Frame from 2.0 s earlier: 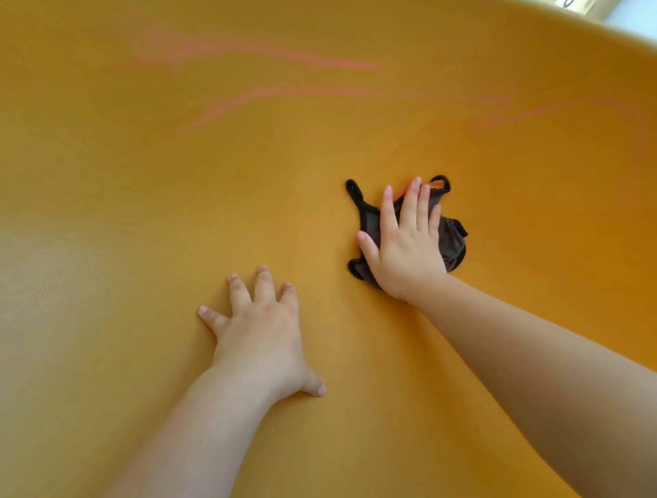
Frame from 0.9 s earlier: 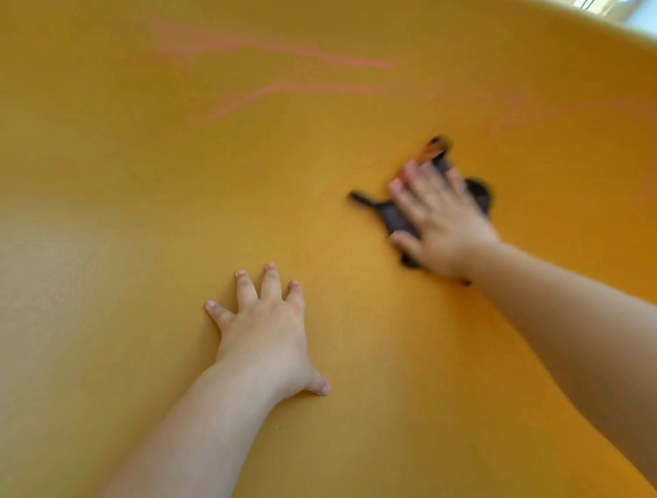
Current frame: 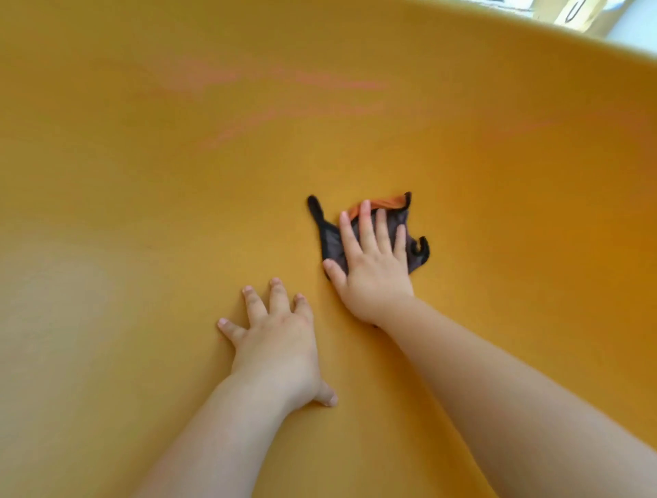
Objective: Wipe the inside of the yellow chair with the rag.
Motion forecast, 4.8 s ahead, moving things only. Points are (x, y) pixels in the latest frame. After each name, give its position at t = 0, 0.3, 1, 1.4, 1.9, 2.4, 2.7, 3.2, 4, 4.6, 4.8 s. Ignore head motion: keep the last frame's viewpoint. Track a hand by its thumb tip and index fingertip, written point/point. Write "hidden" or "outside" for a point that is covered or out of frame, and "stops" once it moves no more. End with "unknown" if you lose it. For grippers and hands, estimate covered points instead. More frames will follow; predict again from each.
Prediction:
gray and orange rag: (370, 231) (468, 259) (634, 183) (446, 232) (538, 138) (567, 96) (408, 217) (441, 133) (363, 204) (359, 163) (352, 228)
left hand: (337, 395)/(296, 289) (340, 399)/(299, 290) (390, 367)/(352, 253) (388, 357)/(350, 242) (386, 358)/(352, 244) (387, 358)/(352, 246) (387, 358)/(352, 246) (384, 358)/(352, 246) (384, 357)/(352, 245) (383, 358)/(351, 247) (363, 350)/(339, 258)
right hand: (329, 260)/(348, 215) (441, 294)/(431, 247) (576, 238)/(576, 174) (419, 271)/(413, 226) (474, 168)/(525, 105) (501, 170)/(576, 64) (397, 239)/(398, 192) (417, 156)/(460, 93) (361, 233)/(353, 181) (340, 183)/(365, 130) (348, 252)/(347, 202)

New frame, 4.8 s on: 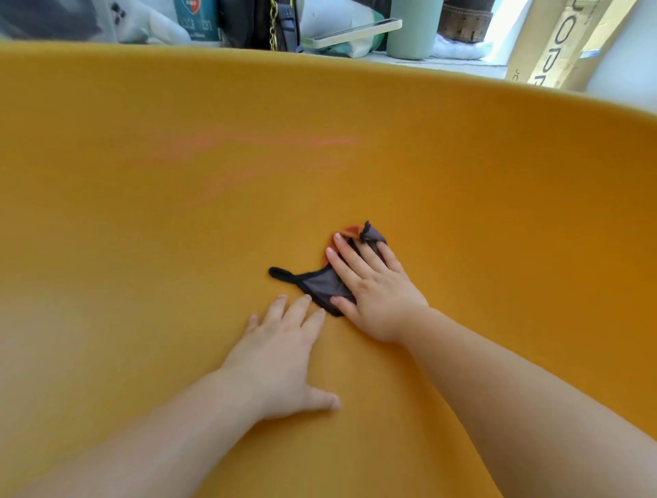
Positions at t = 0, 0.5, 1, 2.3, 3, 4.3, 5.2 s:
gray and orange rag: (335, 272) (392, 173) (268, 197) (256, 325) (171, 389) (202, 402) outside
left hand: (342, 401)/(321, 302) (205, 383)/(177, 278) (205, 383)/(177, 280) (186, 396)/(185, 290) (47, 414)/(45, 387) (70, 470)/(66, 423) (1, 430)/outside
right hand: (331, 296)/(329, 246) (351, 175)/(413, 141) (260, 234)/(254, 168) (234, 356)/(235, 298) (131, 430)/(132, 367) (145, 452)/(187, 374) outside/(101, 449)

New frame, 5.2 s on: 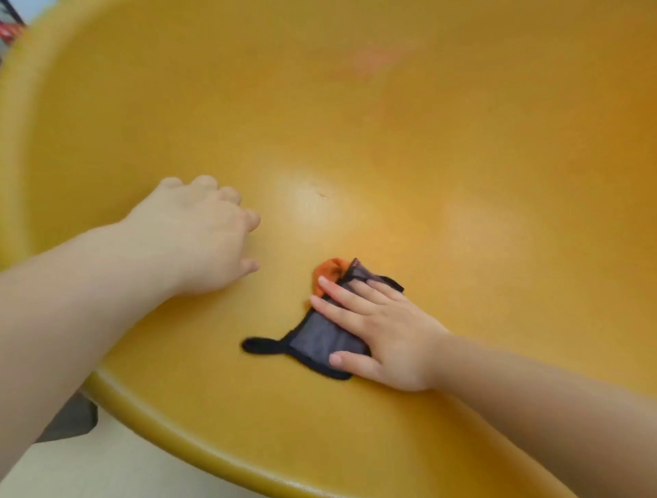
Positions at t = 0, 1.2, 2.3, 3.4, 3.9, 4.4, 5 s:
gray and orange rag: (331, 322) (412, 89) (313, 186) (264, 94) (386, 119) (275, 205) (340, 99)
left hand: (271, 253)/(255, 219) (214, 86)/outside (238, 121)/outside (232, 123)/outside (227, 127)/outside (247, 62)/outside (231, 25)/outside
right hand: (326, 352)/(314, 287) (377, 72)/(442, 74) (310, 207)/(300, 156) (226, 124)/(259, 70) (350, 132)/(397, 81) (256, 224)/(263, 169) (318, 101)/(381, 71)

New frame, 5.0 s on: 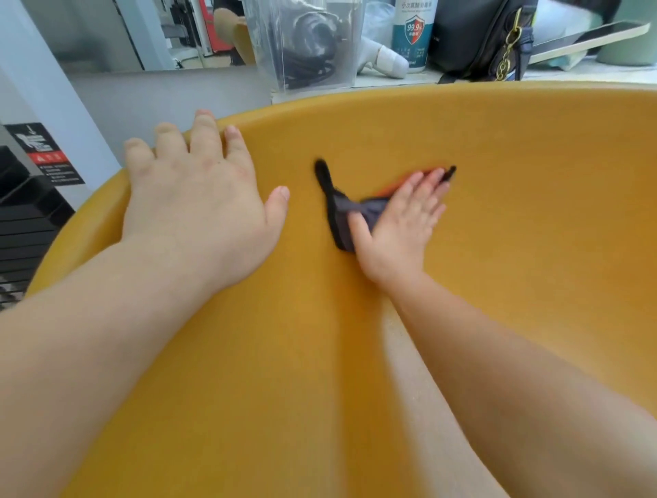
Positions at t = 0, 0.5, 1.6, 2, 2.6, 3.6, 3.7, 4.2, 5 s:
gray and orange rag: (376, 211) (374, 285) (300, 338) (452, 304) (282, 255) (215, 441) (302, 417) outside outside
left hand: (287, 179)/(224, 117) (279, 164)/(224, 119) (136, 318)/(82, 231) (72, 379)/(16, 272) outside/(22, 286) (96, 380)/(17, 284) (138, 389)/(41, 287) (428, 482)/(391, 410) (356, 439)/(355, 424)
right hand: (355, 215)/(416, 183) (362, 304)/(368, 251) (272, 355)/(284, 296) (425, 302)/(447, 268) (259, 254)/(283, 208) (206, 486)/(192, 403) (304, 452)/(285, 385) outside outside

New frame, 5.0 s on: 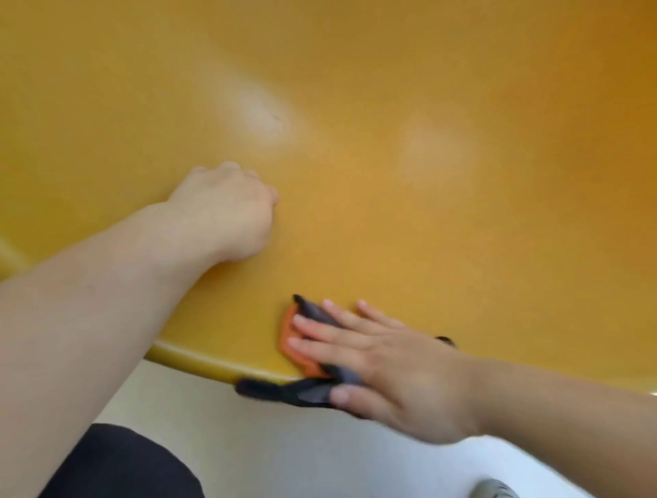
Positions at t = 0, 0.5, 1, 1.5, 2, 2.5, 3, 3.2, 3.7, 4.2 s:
gray and orange rag: (323, 356) (307, 352) (570, 240) outside outside (539, 150) (472, 90) (573, 77) (454, 213) (388, 268)
left hand: (263, 209)/(267, 206) (296, 219)/(301, 208) (456, 277)/(448, 206) (462, 294)/(444, 209) (460, 292)/(445, 211) (435, 221)/(441, 108) (430, 224)/(438, 117) (429, 222)/(440, 114) (430, 225)/(425, 130) (367, 225)/(342, 176)
right hand: (331, 376)/(294, 325) (302, 379)/(277, 320) (546, 240)/(562, 200) outside (650, 181)/outside (526, 154)/(529, 108) (458, 106)/(469, 51) (554, 96)/(568, 37) (442, 223)/(440, 184) (382, 279)/(371, 234)

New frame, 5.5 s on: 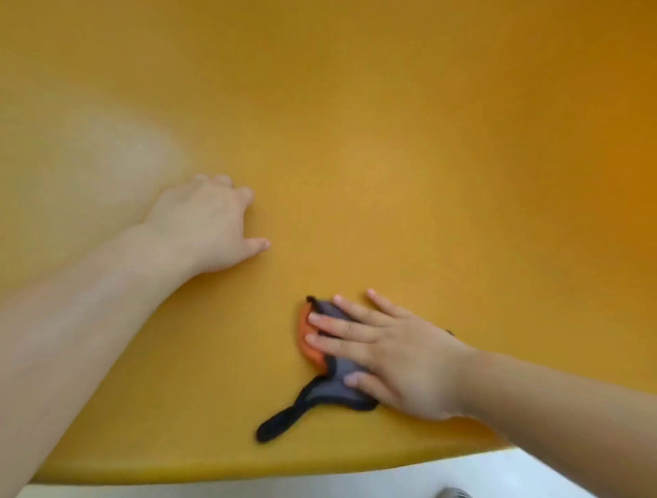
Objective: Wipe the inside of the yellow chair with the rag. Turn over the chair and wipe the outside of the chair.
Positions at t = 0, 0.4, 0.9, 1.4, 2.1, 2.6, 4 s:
gray and orange rag: (337, 357) (300, 246) (128, 300) outside outside hidden hidden
yellow chair: (298, 180) (298, 180) (298, 180) (298, 180) (397, 136) (461, 247) (412, 259)
left hand: (275, 239)/(248, 202) (163, 277)/(140, 247) outside outside unknown
right hand: (348, 369)/(313, 327) (288, 251)/(302, 212) (144, 279)/(148, 312) outside outside unknown

